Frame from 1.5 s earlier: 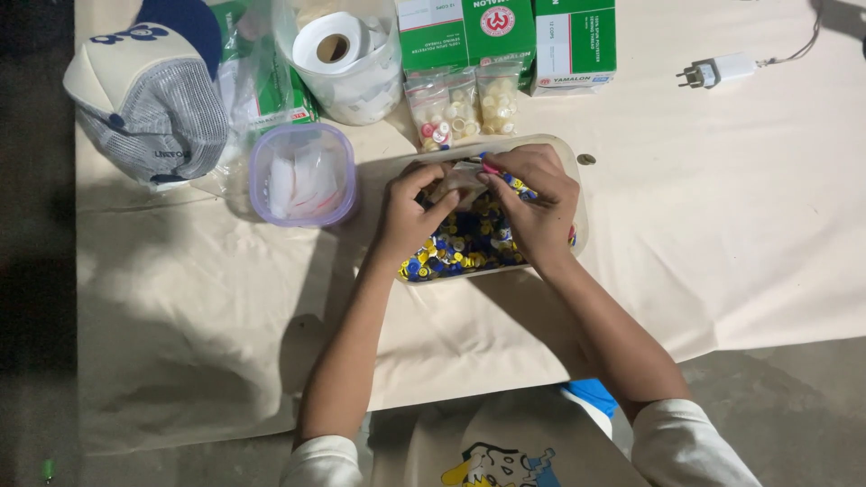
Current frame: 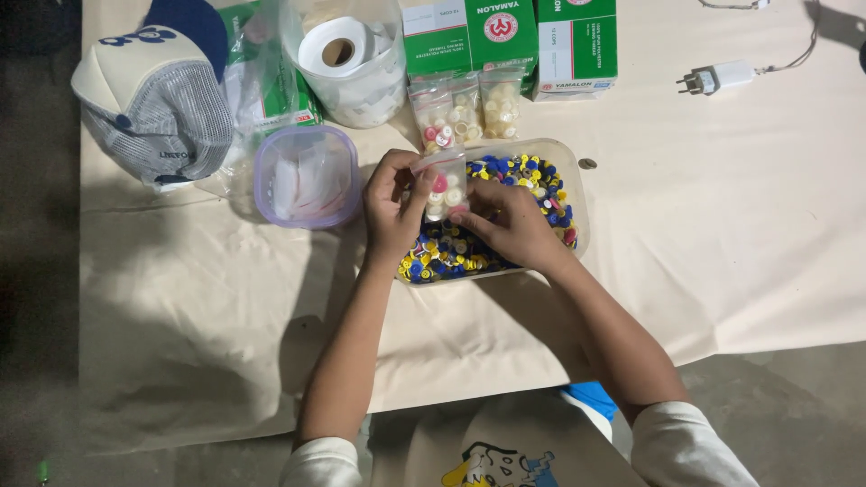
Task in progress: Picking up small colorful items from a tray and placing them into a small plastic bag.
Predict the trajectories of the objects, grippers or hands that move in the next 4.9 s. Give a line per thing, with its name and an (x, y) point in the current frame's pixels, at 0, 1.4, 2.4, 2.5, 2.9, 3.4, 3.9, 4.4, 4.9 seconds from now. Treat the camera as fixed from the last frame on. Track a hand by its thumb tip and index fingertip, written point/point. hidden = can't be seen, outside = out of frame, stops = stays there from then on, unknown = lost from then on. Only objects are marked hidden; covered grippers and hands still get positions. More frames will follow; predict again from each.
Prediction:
small zip bag of white and pink buttons: (445, 188) (460, 184) (461, 183) (464, 185) (524, 92) (467, 116) stops
left hand: (430, 168)/(424, 170) (456, 177)/(457, 174) (456, 173)/(454, 183) (456, 175)/(457, 159) (420, 163)/(425, 153) (422, 162)/(428, 158) (422, 160)/(428, 157) (389, 155)/(394, 152) (324, 173)/(319, 166)
right hand: (453, 218)/(458, 210) (473, 186)/(484, 147) (473, 186)/(479, 174) (485, 180)/(485, 174) (542, 77)/(546, 77) (477, 121)/(470, 89) (500, 101)/(491, 113) (506, 155)/(497, 138) (504, 179)/(499, 176)

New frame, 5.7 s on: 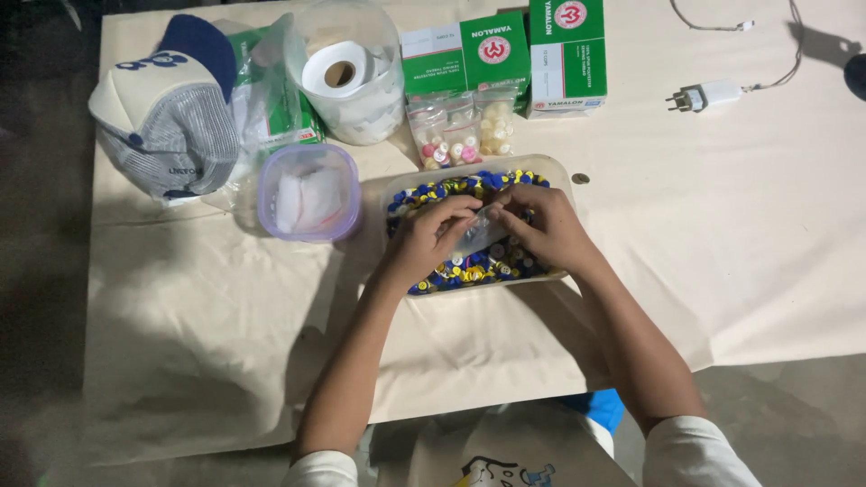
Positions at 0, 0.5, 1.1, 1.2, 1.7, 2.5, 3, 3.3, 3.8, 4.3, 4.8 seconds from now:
empty clear zip bag: (478, 231) (480, 208) (484, 198) (484, 196) (484, 192) (471, 188) (459, 205) (467, 227) (487, 194) (473, 181) (467, 208)
left hand: (471, 219)/(482, 203) (482, 229)/(471, 183) (474, 220)/(464, 190) (471, 215)/(458, 192) (461, 208)/(455, 210) (452, 209)/(433, 163) (447, 202)/(448, 181) (474, 225)/(474, 209) (456, 200)/(459, 216) (447, 192)/(428, 172) (476, 227)/(469, 183)
right hand: (493, 211)/(490, 212) (511, 181)/(510, 184) (519, 171)/(516, 173) (521, 169)/(519, 166) (530, 170)/(521, 157) (501, 196)/(499, 189) (479, 237)/(470, 210) (489, 224)/(482, 179) (521, 180)/(519, 185) (502, 193)/(496, 191) (488, 221)/(472, 211)

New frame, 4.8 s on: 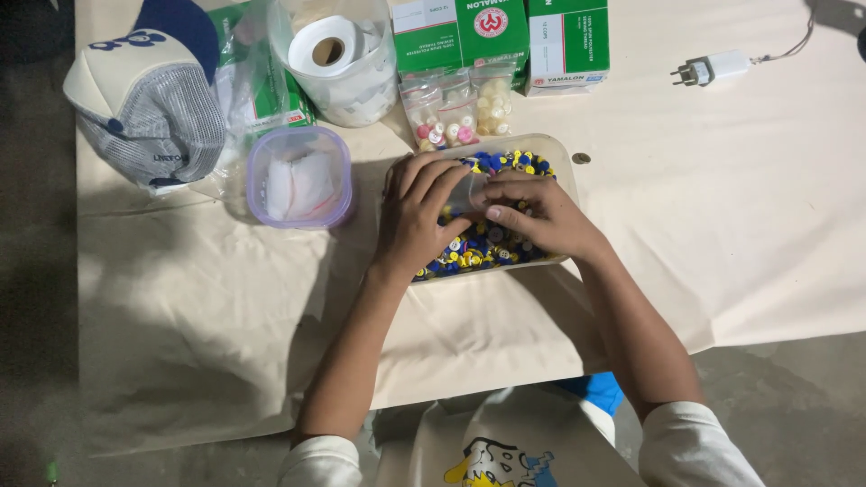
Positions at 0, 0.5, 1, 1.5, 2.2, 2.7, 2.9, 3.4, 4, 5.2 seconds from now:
empty clear zip bag: (467, 193) (400, 168) (363, 164) (365, 163) (339, 164) (376, 161) (378, 161) (373, 172) stops
left hand: (476, 212)/(469, 167) (413, 167)/(397, 142) (366, 169)/(361, 140) (369, 166)/(365, 144) (341, 168)/(340, 141) (383, 162)/(374, 139) (387, 161)/(374, 137) (377, 152)/(373, 146) stops
right hand: (489, 206)/(473, 197) (479, 207)/(489, 165) (455, 202)/(436, 190) (462, 224)/(442, 211) (407, 263)/(392, 214) (464, 200)/(451, 187) (479, 197)/(466, 187) (483, 205)/(457, 192) (485, 206)/(455, 183) (434, 235)/(425, 194)

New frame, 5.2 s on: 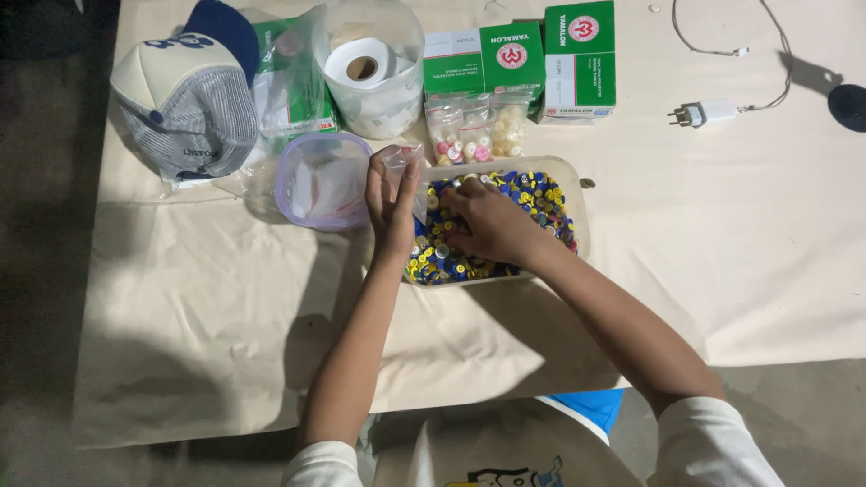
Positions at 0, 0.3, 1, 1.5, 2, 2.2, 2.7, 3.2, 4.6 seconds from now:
empty clear zip bag: (405, 176) (406, 176) (384, 170) (396, 172) (390, 173) (398, 175) (405, 174) stops
left hand: (412, 163)/(402, 150) (411, 162)/(401, 149) (380, 159)/(374, 143) (392, 161)/(385, 147) (387, 161)/(381, 147) (394, 161)/(386, 146) (409, 161)/(398, 145) stops
right hand: (450, 243)/(443, 205) (456, 207)/(432, 195) (419, 265)/(412, 220) (483, 201)/(455, 187) (419, 250)/(424, 219) (470, 222)/(462, 208) (510, 216)/(484, 203) (528, 255)/(512, 256) (475, 222)/(496, 216)

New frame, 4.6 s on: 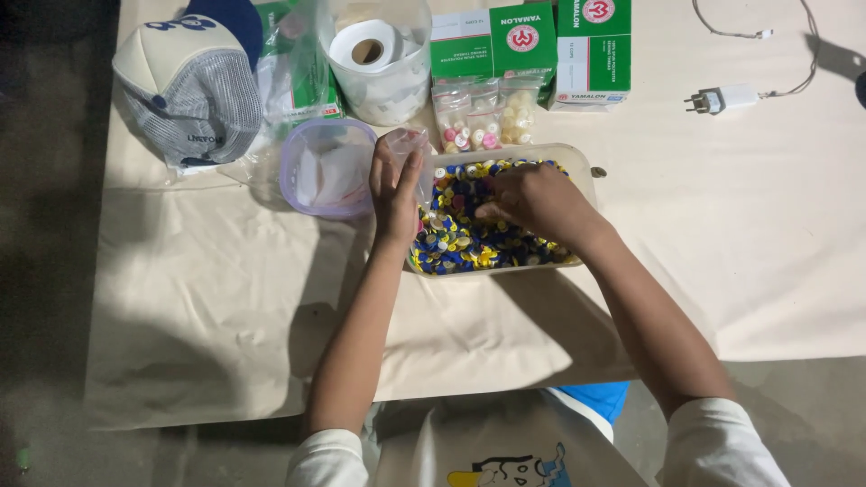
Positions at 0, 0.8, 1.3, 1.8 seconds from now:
empty clear zip bag: (411, 161) (425, 163) (427, 164) (454, 164)
left hand: (421, 148)/(404, 130) (431, 156)/(420, 136) (433, 158)/(423, 140) (472, 171)/(453, 142)
right hand: (482, 211)/(504, 205) (480, 190)/(469, 189) (457, 201)/(455, 198) (500, 180)/(495, 177)

